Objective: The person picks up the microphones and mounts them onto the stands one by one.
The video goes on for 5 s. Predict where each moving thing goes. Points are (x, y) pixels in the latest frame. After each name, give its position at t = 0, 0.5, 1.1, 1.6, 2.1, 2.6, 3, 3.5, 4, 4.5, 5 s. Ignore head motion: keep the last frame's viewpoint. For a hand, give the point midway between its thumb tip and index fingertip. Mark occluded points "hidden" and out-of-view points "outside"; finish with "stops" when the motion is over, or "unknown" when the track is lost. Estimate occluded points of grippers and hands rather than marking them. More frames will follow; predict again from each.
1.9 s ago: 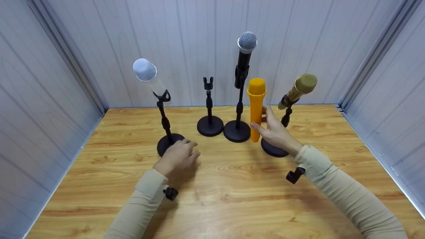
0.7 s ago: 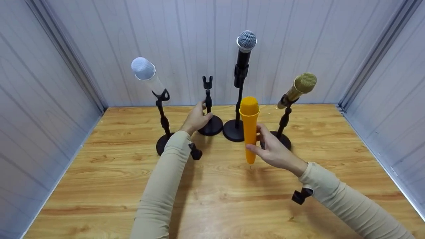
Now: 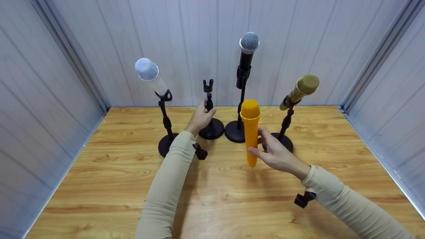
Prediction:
orange microphone: (251, 130) (252, 127) (257, 115) (263, 110) (262, 110) (264, 107) (261, 96) (246, 93) (237, 103) (238, 99) (240, 97)
black microphone stand: (211, 114) (211, 126) (220, 141) (230, 150) stops
left hand: (210, 102) (212, 114) (221, 133) (232, 142) (233, 142) (234, 142) (234, 144) (235, 138) stops
right hand: (246, 138) (246, 135) (251, 122) (256, 116) (255, 114) (256, 112) (252, 101) (232, 99) (224, 113) (225, 111) (227, 109)

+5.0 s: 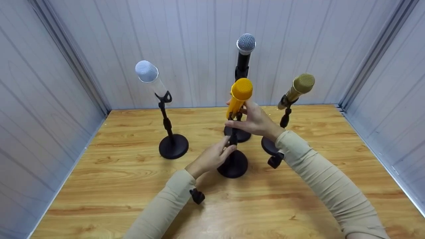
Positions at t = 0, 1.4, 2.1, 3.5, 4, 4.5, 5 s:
right hand: (226, 108) (225, 110) (228, 111) (238, 152) (235, 163) stops

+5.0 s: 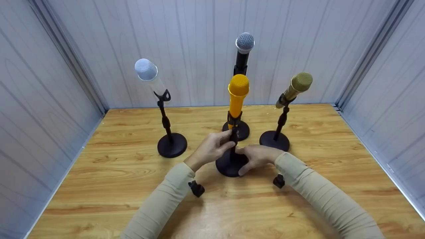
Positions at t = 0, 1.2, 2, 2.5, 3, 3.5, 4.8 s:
orange microphone: (237, 98) (235, 98) (237, 99) (238, 97) (238, 98) (239, 91) (240, 77)
left hand: (236, 138) (236, 137) (236, 136) (236, 136) (236, 136) (236, 130) (238, 119)
right hand: (233, 163) (234, 162) (233, 161) (233, 161) (233, 161) (232, 160) (230, 154)

